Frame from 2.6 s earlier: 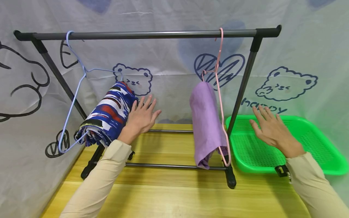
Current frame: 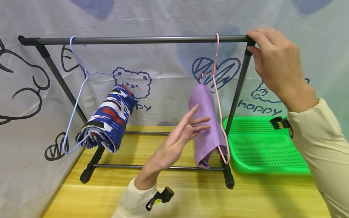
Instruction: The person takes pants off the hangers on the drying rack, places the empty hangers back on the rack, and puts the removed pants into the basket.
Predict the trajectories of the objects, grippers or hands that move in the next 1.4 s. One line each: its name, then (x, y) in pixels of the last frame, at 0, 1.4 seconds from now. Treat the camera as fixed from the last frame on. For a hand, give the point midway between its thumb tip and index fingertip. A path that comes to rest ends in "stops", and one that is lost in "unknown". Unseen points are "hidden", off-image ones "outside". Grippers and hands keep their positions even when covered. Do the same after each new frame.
purple pants: (208, 125) (206, 116)
left hand: (195, 115) (178, 115)

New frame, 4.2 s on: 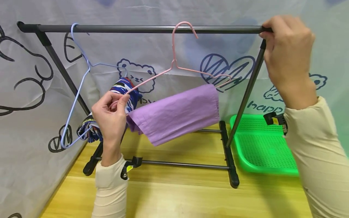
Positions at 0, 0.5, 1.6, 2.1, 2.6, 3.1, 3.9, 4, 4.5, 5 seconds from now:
purple pants: hidden (176, 128) (178, 134) (179, 136) (178, 139) (178, 143) (178, 147) (179, 146) (177, 145) (174, 143)
pink hanger: hidden (175, 88) (182, 95) (184, 98) (187, 102) (191, 105) (195, 108) (194, 107) (193, 107) (196, 110)

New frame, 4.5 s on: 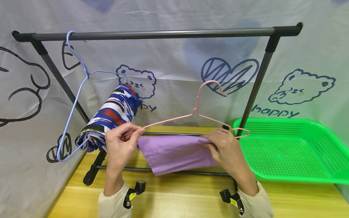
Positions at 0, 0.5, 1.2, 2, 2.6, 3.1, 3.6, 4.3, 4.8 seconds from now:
purple pants: (179, 153) (175, 151) (180, 144) (203, 140) (213, 138) (211, 138) (208, 141) (204, 144) (199, 147)
pink hanger: (195, 113) (198, 116) (194, 110) (180, 97) (167, 81) (156, 69) (152, 67) (154, 73) (155, 71)
left hand: (144, 129) (147, 131) (144, 128) (136, 126) (126, 122) (124, 118) (125, 117) (116, 116) (162, 132)
right hand: (202, 138) (199, 136) (206, 132) (232, 125) (247, 124) (245, 124) (240, 125) (235, 126) (229, 130)

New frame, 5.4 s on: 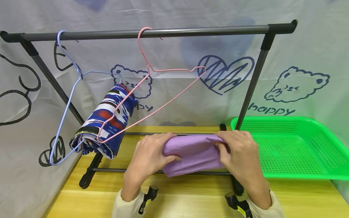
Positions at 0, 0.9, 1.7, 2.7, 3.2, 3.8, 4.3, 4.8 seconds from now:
purple pants: (194, 154) (201, 175) hidden (340, 155) (329, 133) (310, 147) (306, 158) (304, 160)
left hand: (178, 146) (180, 156) (220, 153) (273, 134) (270, 129) (264, 148) (264, 157) (266, 163)
right hand: (214, 136) (216, 161) (267, 156) (304, 129) (301, 125) (292, 141) (293, 155) (289, 158)

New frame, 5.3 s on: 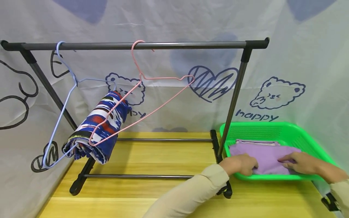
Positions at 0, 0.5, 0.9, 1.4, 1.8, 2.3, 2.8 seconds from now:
purple pants: (266, 158) (262, 164) stops
left hand: (250, 167) (246, 163) (234, 160) (212, 150) (185, 134) (144, 131) (92, 128)
right hand: (274, 159) (273, 152) (267, 140) (252, 125) (237, 114) (221, 81) (213, 56)

